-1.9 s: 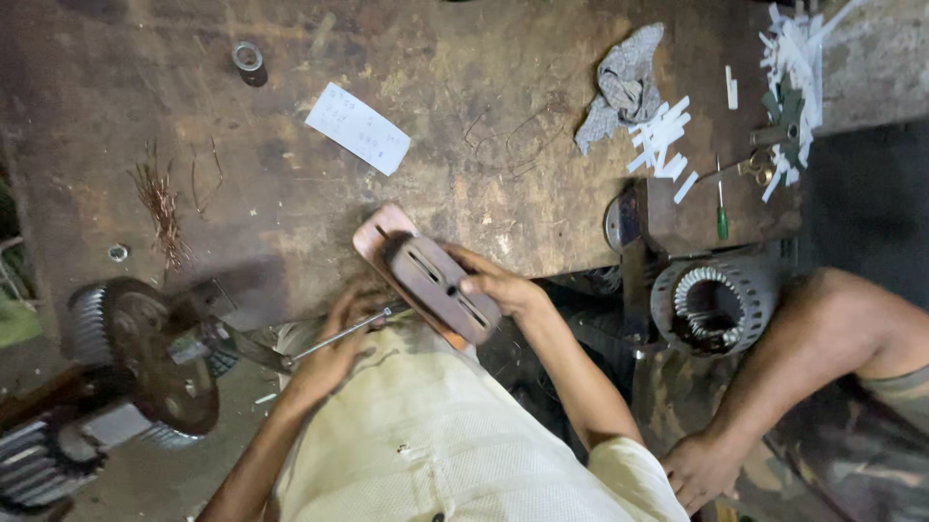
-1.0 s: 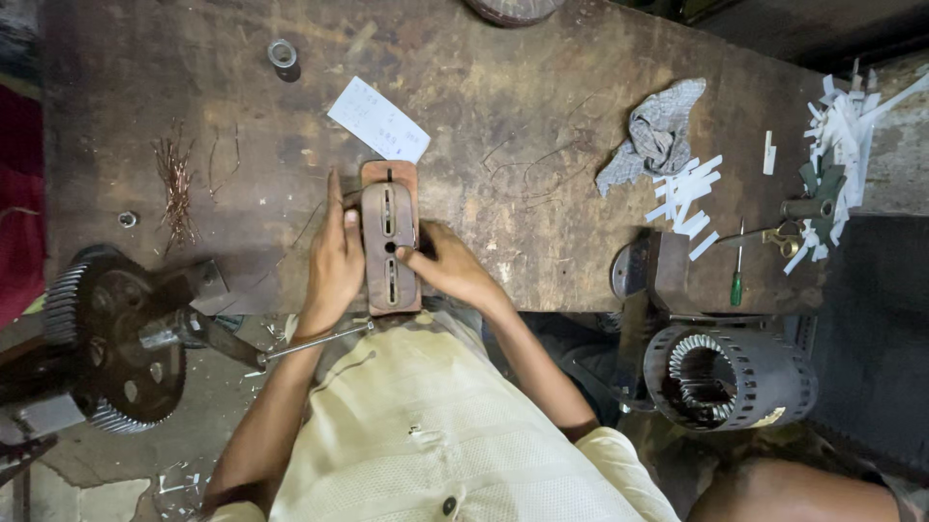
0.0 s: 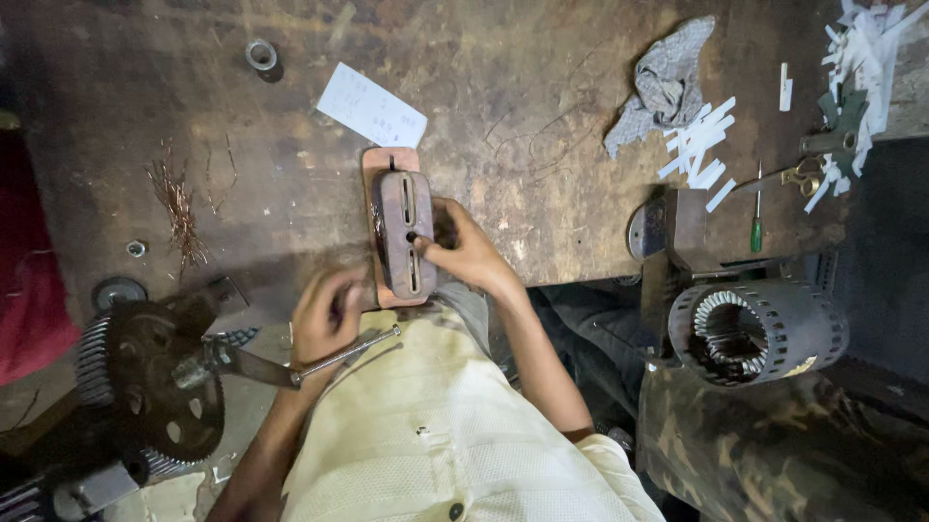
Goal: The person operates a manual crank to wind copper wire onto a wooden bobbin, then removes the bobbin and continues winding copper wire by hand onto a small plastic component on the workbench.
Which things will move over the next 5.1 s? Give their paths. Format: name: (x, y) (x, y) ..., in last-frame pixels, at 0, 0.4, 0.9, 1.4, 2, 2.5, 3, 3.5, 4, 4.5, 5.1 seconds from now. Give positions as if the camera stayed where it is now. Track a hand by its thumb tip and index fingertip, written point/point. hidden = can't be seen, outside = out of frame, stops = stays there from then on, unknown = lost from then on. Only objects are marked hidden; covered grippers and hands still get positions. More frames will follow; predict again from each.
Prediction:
brown slotted wooden cover plate: (408, 236) (408, 237) (399, 245) (407, 253) (425, 256) (444, 139) (441, 131) stops
dark purple coil former plate: hidden hidden hidden hidden (390, 257) (402, 258) (405, 252) (410, 254) stops
metal crank arm with threaded rod handle: (295, 378) (278, 407) (56, 288) (193, 244) stops
left hand: (358, 296)/(355, 276) (327, 382)/(312, 366) (191, 268)/(210, 255) (372, 252)/(366, 226) (383, 254)/(372, 229) (385, 248)/(368, 256) (393, 244)/(371, 254) (394, 246)/(379, 261) stops
right hand: (415, 247)/(423, 207) (411, 244)/(424, 207) (405, 254)/(417, 218) (418, 258)/(432, 210) (446, 244)/(447, 222) (452, 124)/(463, 92) (400, 216)/(391, 198) (401, 217)/(396, 199) (410, 218)/(403, 199) (410, 217)/(402, 199) (418, 229)/(399, 205)

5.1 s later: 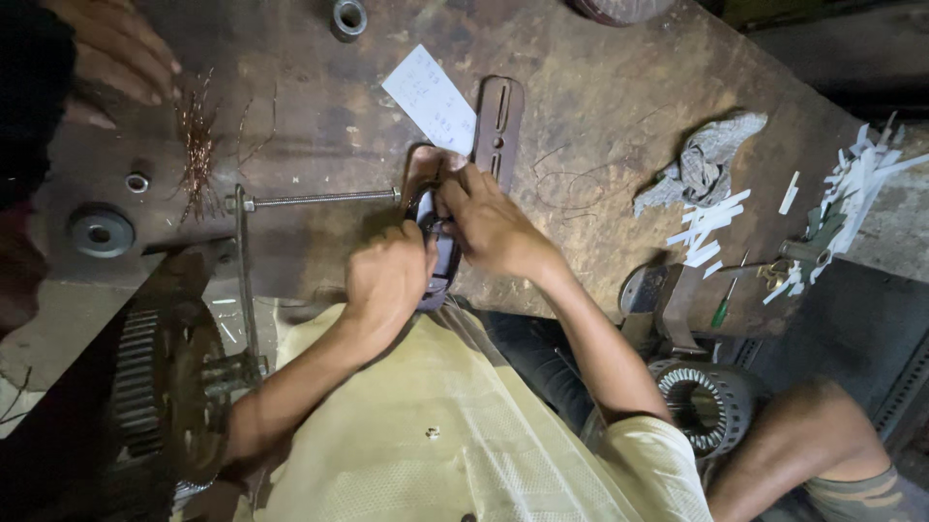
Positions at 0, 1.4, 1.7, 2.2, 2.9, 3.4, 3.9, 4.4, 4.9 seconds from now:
left hand: (431, 240)/(407, 247) (434, 233)/(437, 251) (432, 228)/(436, 245) (423, 221)/(428, 239) (440, 294)/(441, 276) (438, 290)/(442, 278) (434, 290)/(443, 274) stops
right hand: (458, 230)/(445, 202) (448, 261)/(466, 213) (445, 298)/(454, 276) (449, 290)/(452, 277) (450, 297)/(456, 289) (452, 299)/(453, 286) (553, 256)/(560, 233) (549, 250)/(566, 244) (555, 244)/(564, 244)

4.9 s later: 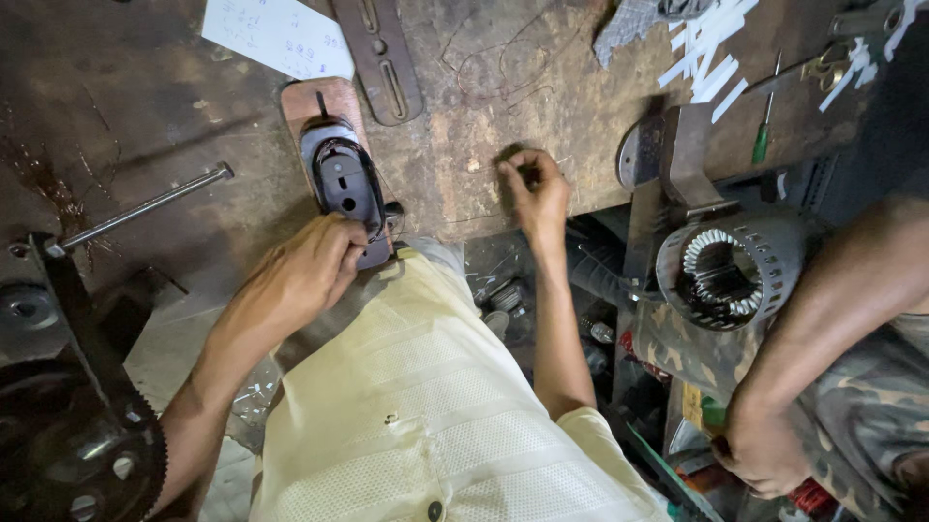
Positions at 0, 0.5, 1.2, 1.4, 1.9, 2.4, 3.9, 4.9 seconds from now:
left hand: (356, 258)/(353, 238) (364, 265)/(360, 243) (362, 261)/(353, 237) (362, 258)/(352, 235) (364, 250)/(341, 219) (358, 298)/(355, 284) (354, 284)/(354, 268) (340, 229)/(352, 202)
right hand: (507, 164)/(517, 161) (589, 185)/(599, 182) (376, 240)/(371, 218) (387, 259)/(383, 232) (385, 256)/(389, 249) (389, 253)/(387, 249) (379, 265)/(385, 249) (380, 273)/(385, 252)

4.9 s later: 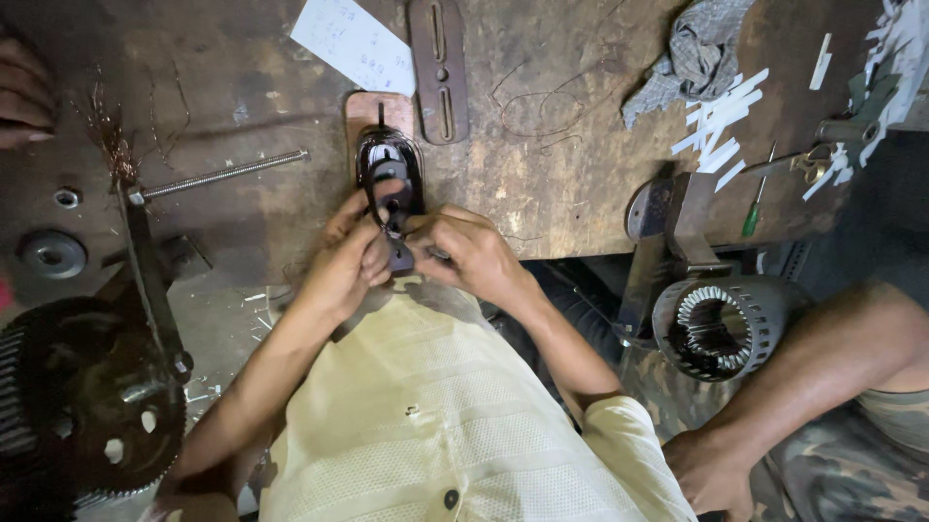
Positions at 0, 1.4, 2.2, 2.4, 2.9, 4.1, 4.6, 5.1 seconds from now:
dark purple coil former plate: (392, 213) (392, 213) (392, 213) (392, 213) (392, 213) (378, 220) (413, 40) (412, 37)
coil former stack with orange wooden base: (385, 178) (385, 178) (385, 178) (385, 178) (385, 178) (362, 194) (362, 189) (376, 194)
small oval copper wire coil: (392, 184) (398, 178) (411, 172) (414, 174) (417, 161) hidden (453, 180) (453, 180)
left hand: (380, 219)/(392, 196) (384, 216)/(396, 193) (383, 235)/(412, 214) (391, 232)/(413, 217) (411, 228)/(413, 178) (350, 220)/(339, 186) (358, 214)/(342, 184) (375, 218)/(340, 212)
right hand: (412, 262)/(422, 241) (419, 253)/(423, 241) (428, 227)/(441, 209) (430, 231)/(445, 216) (428, 226)/(433, 206) (396, 202)/(387, 160) (442, 10)/outside (374, 196)/(353, 160)

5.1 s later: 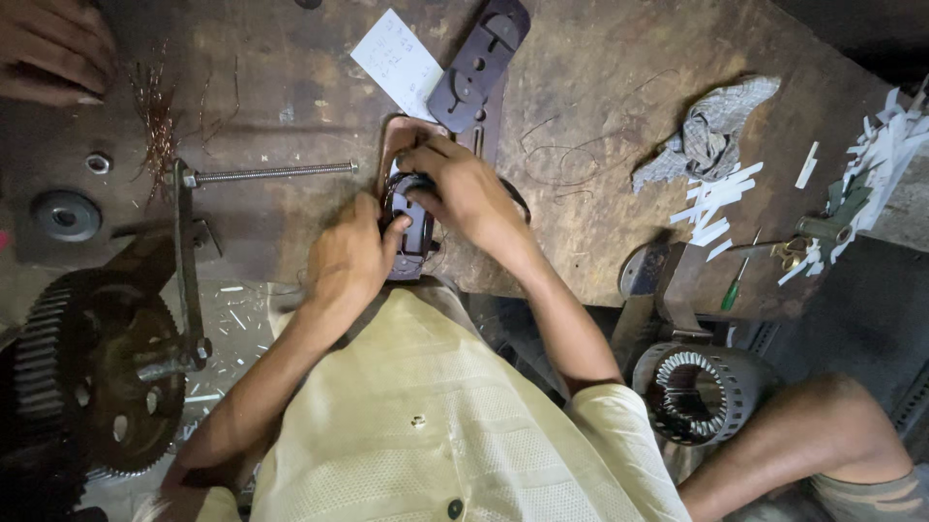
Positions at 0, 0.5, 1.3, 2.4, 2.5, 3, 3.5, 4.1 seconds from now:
left hand: (406, 222)/(371, 211) (399, 215)/(381, 215) (405, 214)/(381, 211) (408, 218)/(380, 218) (409, 219)/(385, 219) (413, 218)/(390, 216) stops
right hand: (415, 201)/(402, 164) (418, 191)/(411, 165) (424, 192)/(421, 160) (432, 198)/(419, 163) (435, 198)/(420, 166) (437, 198)/(419, 165) (441, 196)/(422, 168) (442, 203)/(429, 171)

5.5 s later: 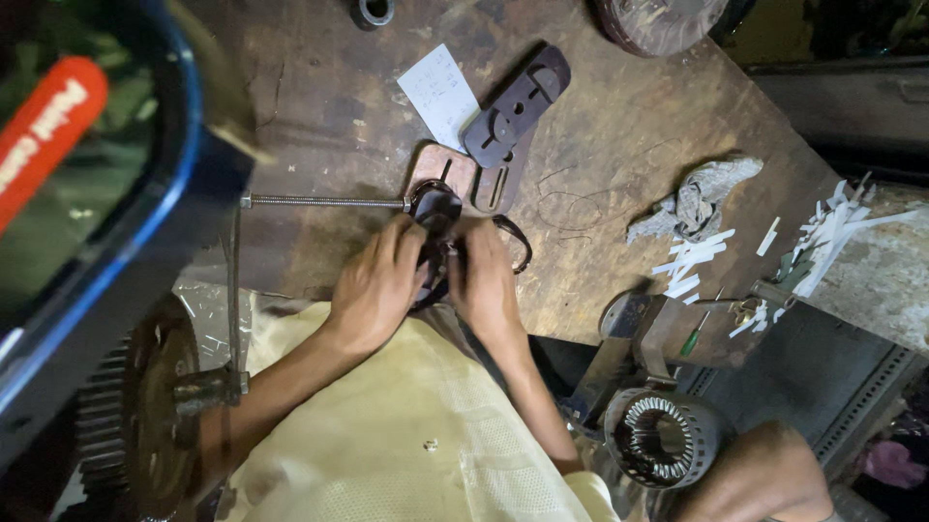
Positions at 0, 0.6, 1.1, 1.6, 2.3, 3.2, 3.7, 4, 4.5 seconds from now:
larger oval copper wire coil: (434, 255) (432, 246) (434, 239) (435, 242) (442, 234) (436, 218) stops
left hand: (425, 269)/(418, 234) (434, 234)/(436, 237) (422, 207)/(420, 221) (425, 209)/(423, 224) (412, 296)/(427, 283) (421, 285)/(421, 272) (419, 282)/(417, 273) (425, 284)/(421, 273) (424, 282)/(424, 268)
right hand: (456, 257)/(455, 231) (461, 224)/(452, 196) (419, 322)/(433, 286) (428, 307)/(438, 291) (437, 300)/(447, 290) (449, 290)/(450, 268) (553, 235)/(562, 223) (570, 244)/(574, 239) (470, 257)/(471, 248)

